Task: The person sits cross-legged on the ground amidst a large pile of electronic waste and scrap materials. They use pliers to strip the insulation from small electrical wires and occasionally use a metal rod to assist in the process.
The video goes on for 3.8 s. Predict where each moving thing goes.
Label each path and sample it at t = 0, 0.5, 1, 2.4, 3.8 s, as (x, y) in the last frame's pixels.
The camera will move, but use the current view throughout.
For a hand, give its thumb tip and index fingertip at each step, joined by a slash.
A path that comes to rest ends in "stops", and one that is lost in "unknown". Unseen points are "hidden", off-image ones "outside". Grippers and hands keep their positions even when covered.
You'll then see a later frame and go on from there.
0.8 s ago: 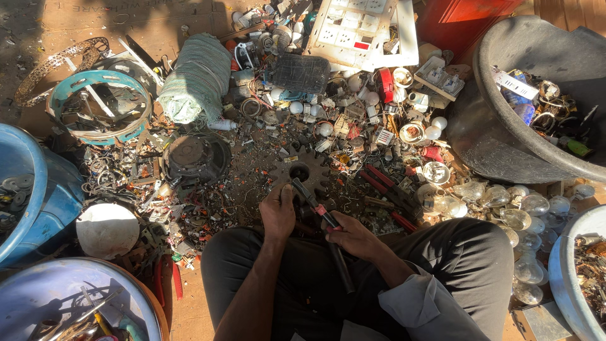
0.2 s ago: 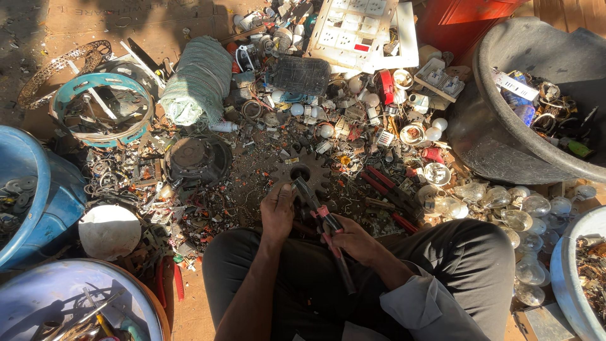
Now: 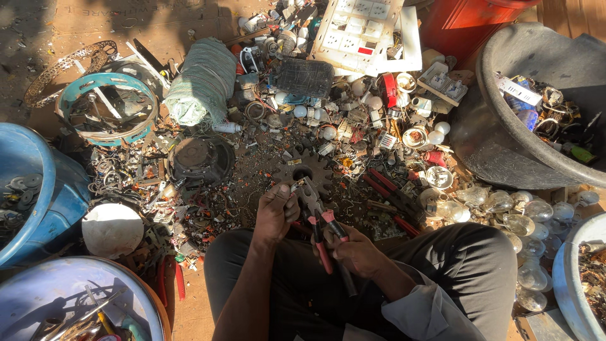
red-handled pliers: (319, 216) (317, 217) (345, 196) (322, 210) (363, 204)
left hand: (283, 184)/(295, 187) (288, 186)/(297, 196) (286, 188)/(289, 207) (287, 186)/(288, 191) (295, 191)/(301, 187)
right hand: (336, 254)/(320, 237) (337, 255)/(329, 242) (345, 223)/(348, 207) (329, 244)/(325, 233) (358, 241)/(360, 233)

